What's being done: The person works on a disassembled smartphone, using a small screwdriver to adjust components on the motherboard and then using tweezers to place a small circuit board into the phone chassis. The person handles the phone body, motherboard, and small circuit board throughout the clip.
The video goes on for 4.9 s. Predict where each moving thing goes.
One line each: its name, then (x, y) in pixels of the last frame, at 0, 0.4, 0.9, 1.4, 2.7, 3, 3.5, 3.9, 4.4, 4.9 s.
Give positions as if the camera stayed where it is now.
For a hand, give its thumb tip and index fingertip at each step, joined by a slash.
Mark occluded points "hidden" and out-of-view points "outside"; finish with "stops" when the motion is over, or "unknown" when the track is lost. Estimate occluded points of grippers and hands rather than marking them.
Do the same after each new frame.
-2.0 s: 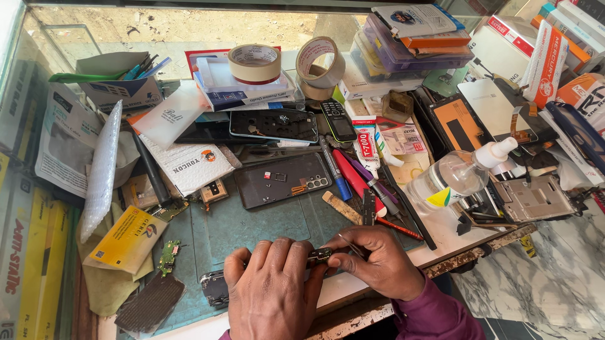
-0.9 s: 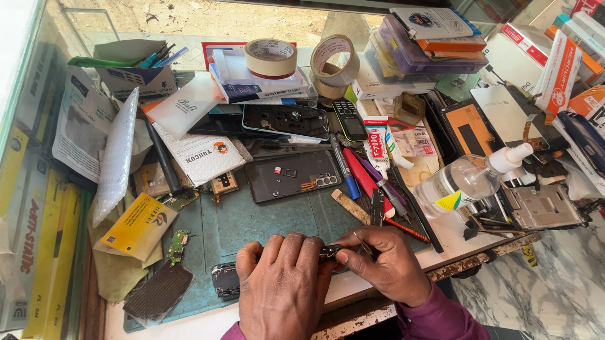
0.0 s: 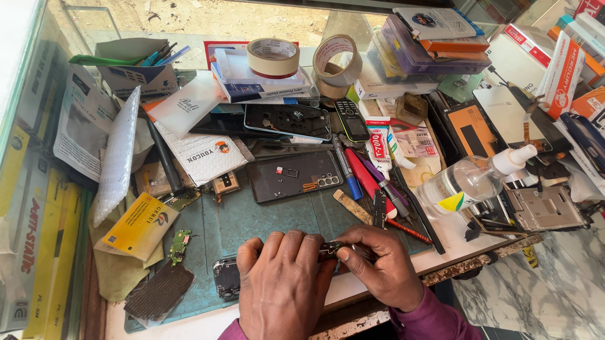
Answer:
metal tweezers: (361, 251) (353, 246) (348, 246) (348, 244) (342, 234) (342, 233) (344, 235) (343, 232) (350, 228) (350, 223)
left hand: (332, 261)/(317, 246) (319, 250)/(314, 235) (318, 242)/(306, 243) (318, 239)/(304, 240) (321, 244)/(314, 241) (323, 246)/(316, 242) (326, 247)/(319, 243) (327, 246)/(320, 240) (316, 230)/(309, 227) (315, 228)/(310, 221)
right hand: (340, 253)/(336, 248) (335, 247)/(331, 245) (327, 248)/(323, 244) (324, 244)/(319, 239) (331, 253)/(331, 247) (335, 253)/(336, 250) (334, 253)/(336, 251) (332, 250)/(334, 250) (330, 245)/(326, 238) (333, 236)/(328, 237)

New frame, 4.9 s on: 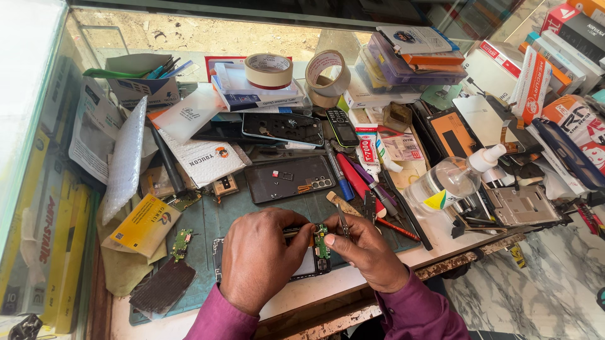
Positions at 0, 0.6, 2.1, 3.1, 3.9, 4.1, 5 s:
opened black smartphone chassis: (272, 257) (274, 258) (263, 269) (268, 267) (269, 266) (269, 267) (265, 269)
metal tweezers: (343, 224) (345, 225) (367, 248) (370, 258) (368, 225) (371, 230) (371, 251)
left hand: (310, 228)/(305, 221) (308, 231)/(304, 226) (313, 251)/(300, 230) (317, 248)/(307, 234) (318, 248)/(310, 233) (317, 250)/(310, 234) (314, 252)/(304, 231)
right hand: (327, 237)/(323, 239) (327, 239)/(328, 241) (337, 251)/(336, 239) (340, 253)/(339, 241) (350, 235)/(342, 231) (349, 240)/(344, 233) (341, 254)/(339, 244)

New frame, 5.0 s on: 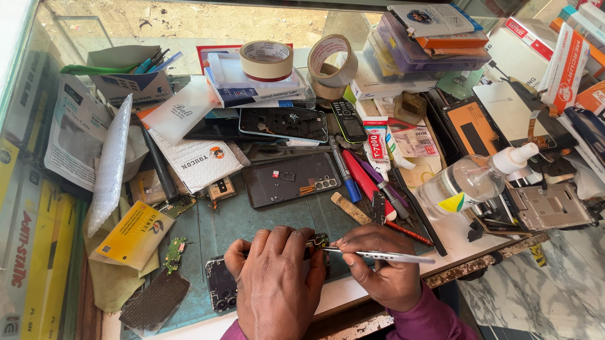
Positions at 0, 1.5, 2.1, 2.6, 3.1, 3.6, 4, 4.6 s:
metal tweezers: (380, 255) (372, 259) (370, 273) (371, 259) (370, 263) (370, 260) (369, 254) (370, 260)
right hand: (347, 258)/(346, 247) (342, 260)/(338, 251) (337, 266)/(337, 255) (341, 262)/(338, 254) stops

